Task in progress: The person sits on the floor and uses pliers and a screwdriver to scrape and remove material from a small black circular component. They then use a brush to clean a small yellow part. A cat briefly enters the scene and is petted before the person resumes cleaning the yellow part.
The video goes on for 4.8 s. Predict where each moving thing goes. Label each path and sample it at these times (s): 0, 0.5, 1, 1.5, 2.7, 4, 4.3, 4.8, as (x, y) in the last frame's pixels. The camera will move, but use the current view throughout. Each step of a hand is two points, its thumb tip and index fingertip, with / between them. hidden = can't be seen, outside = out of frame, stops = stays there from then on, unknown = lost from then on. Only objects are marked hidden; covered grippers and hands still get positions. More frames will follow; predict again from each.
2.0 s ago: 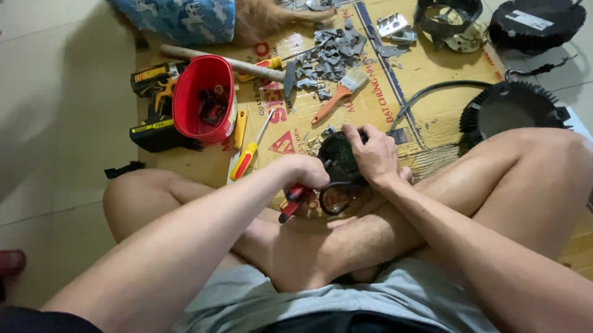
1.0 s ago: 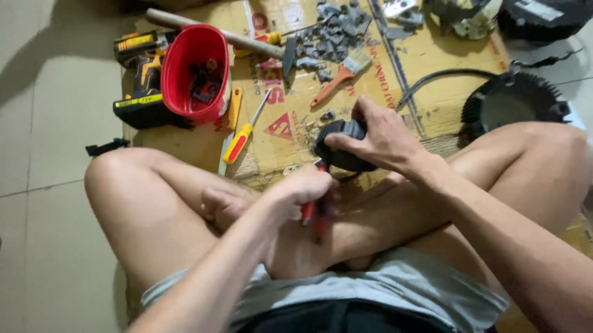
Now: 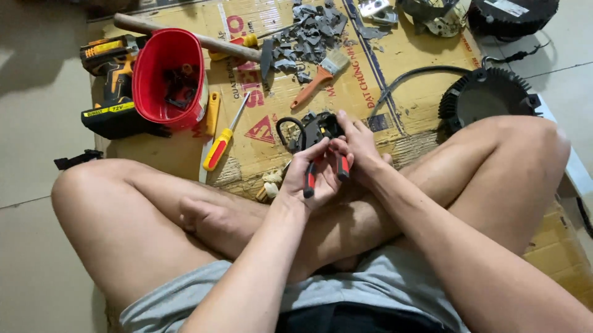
red-handled pliers: (326, 165) (298, 189) (285, 193) (288, 195) (274, 163) stops
round black housing with green circuit board: (321, 135) (330, 151) (326, 159) (332, 160) (343, 152) stops
small yellow part: (323, 130) hidden hidden hidden (237, 91) (284, 160) (299, 173) (300, 170)
left hand: (328, 138)/(333, 137) (322, 183)/(316, 190) (308, 183)/(307, 181) (295, 197)/(306, 180) (191, 90)/(199, 88) (284, 161)/(288, 167) (293, 171)/(297, 177) (297, 170)/(296, 175)
right hand: (339, 112)/(337, 128) (338, 113)/(343, 116) (314, 130)/(316, 142) (313, 143)/(312, 142) (236, 92)/(234, 90) (287, 174)/(276, 157) (300, 184)/(285, 166) (299, 185)/(303, 185)

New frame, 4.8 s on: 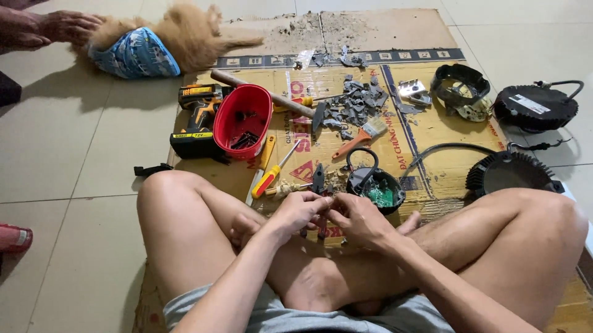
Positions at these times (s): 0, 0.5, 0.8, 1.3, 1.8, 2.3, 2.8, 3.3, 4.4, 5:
small yellow part: (331, 201) (332, 201) (334, 199) (331, 210) (332, 212) (334, 212) (346, 219) (341, 213) (340, 218) (339, 219)
left hand: (328, 200)/(325, 206) (329, 199)/(330, 203) (330, 201)/(331, 196) (333, 215)/(332, 205) (332, 212)/(328, 216) (337, 213)/(333, 217) (343, 219)/(340, 218) (341, 215)/(339, 208) (336, 224)/(334, 214) (339, 218)/(334, 212)
right hand: (329, 213)/(332, 214) (327, 211)/(327, 221) (331, 205)/(332, 216) (336, 212)/(340, 220) (336, 221)/(337, 217) (340, 224)/(339, 218) (346, 224)/(348, 226) (345, 216)/(343, 216) (346, 218)/(349, 220) (346, 222)/(347, 225)

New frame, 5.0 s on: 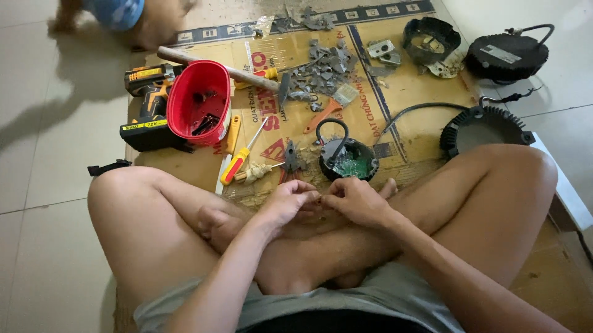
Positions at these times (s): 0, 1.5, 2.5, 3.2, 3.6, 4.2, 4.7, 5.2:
red-handled pliers: (291, 166) (291, 166) (291, 166) (291, 166) (291, 166) (293, 161) (288, 157) (269, 152)
round black housing with green circuit board: (348, 161) (348, 161) (356, 138) (369, 114) stops
small yellow part: (320, 197) (317, 180) (330, 157) (344, 159) (340, 160) (375, 150) hidden hidden
yellow-handled knife: (228, 154) (228, 154) (228, 154) (228, 154) (242, 143) (234, 153) stops
cloth-wrapped awl: (256, 172) (256, 172) (256, 172) (269, 170) (266, 182) (256, 183) (247, 184) (235, 186)
left hand: (319, 195)/(315, 190) (314, 184)/(311, 176) (307, 187)/(306, 181) (276, 171)/(270, 178) (242, 152)/(231, 147) (301, 188)/(302, 172) (287, 186)/(291, 166) (283, 178)/(277, 164)
right hand: (327, 199)/(329, 202) (329, 180)/(326, 180) (330, 165)/(334, 158) (341, 163)/(342, 163) (344, 161)/(340, 162) (380, 147)/(377, 155) (328, 182)/(327, 195) (317, 195)/(317, 206)

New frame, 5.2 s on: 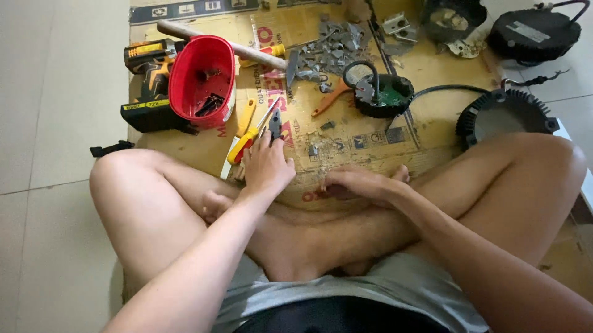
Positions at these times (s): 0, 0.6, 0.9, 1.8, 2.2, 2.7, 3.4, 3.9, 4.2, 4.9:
small yellow part: hidden (334, 162) (337, 154) hidden hidden hidden (348, 147) (344, 150) stops
red plastic container: (203, 80) (209, 78) (210, 73) (232, 76) stops
wooden-handled knife: hidden hidden hidden hidden hidden (179, 73) (301, 186) (312, 215) (312, 217) (311, 220)
left hand: (289, 162)/(282, 146) (221, 118)/(218, 122) (231, 113)/(215, 100) (183, 100)/(183, 98) (186, 105)/(180, 99) (175, 86)/(171, 83) (311, 147)/(324, 158) (327, 164)/(336, 178) stops
right hand: (325, 182)/(324, 193) (336, 154)/(335, 160) (336, 152)/(336, 160) (339, 158)/(340, 164) (346, 155)/(341, 159) (349, 156)/(343, 155) (356, 147)/(346, 149) (350, 150)/(344, 151) (346, 150)/(346, 151) (345, 149)/(343, 147)

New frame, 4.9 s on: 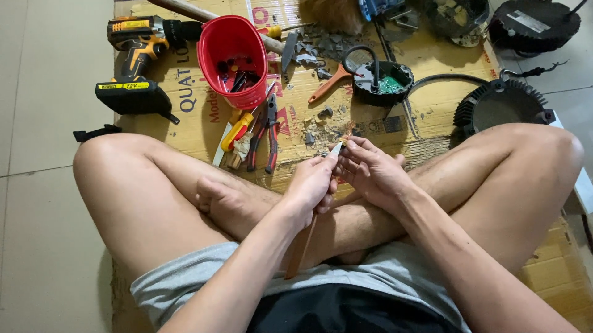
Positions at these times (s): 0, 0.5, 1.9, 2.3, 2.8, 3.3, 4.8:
small yellow part: (344, 142) (343, 145) (339, 148) (341, 143) (338, 149) (340, 147) (331, 152)
wooden-handled knife: (312, 211) (321, 214) (333, 212) (299, 201) (294, 170) (283, 181) (297, 168)
left hand: (331, 154)/(337, 171) (330, 154)/(339, 170) (326, 151)/(329, 163) (337, 158)/(325, 167) (335, 145)/(325, 138) (314, 145)/(314, 139) (322, 153)/(330, 150)

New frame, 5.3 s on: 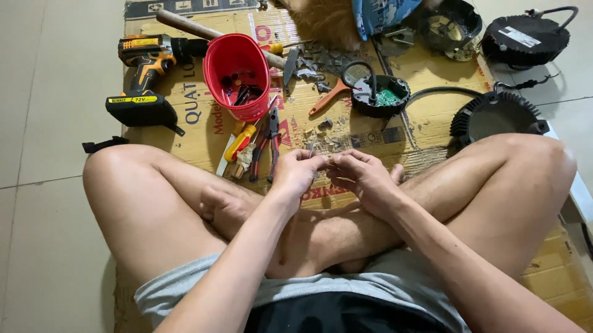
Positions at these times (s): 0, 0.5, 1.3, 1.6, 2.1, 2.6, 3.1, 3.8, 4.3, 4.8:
small yellow part: (329, 161) (318, 165) (327, 160) (332, 162) (329, 162) (302, 153) (320, 163) (331, 160) (350, 198) (350, 198)
wooden-handled knife: (295, 202) (290, 204) (295, 207) (296, 208) (293, 206) (280, 195) (291, 207) (301, 172) stops
left hand: (328, 161)/(321, 162) (313, 160)/(312, 161) (323, 157)/(320, 156) (330, 162)/(325, 158) (328, 158)/(321, 160) (302, 148)/(293, 152) (318, 159)/(313, 160) (339, 169)/(342, 156) (309, 154)/(306, 152) (304, 153)/(298, 154)
right hand: (335, 156)/(332, 156) (361, 144)/(355, 149) (334, 158)/(330, 156) (335, 160)/(337, 158) (335, 156)/(328, 174) (352, 149)/(350, 152) (334, 162)/(329, 166) (343, 156)/(338, 162) (366, 147)/(369, 150) (402, 141)/(399, 136)

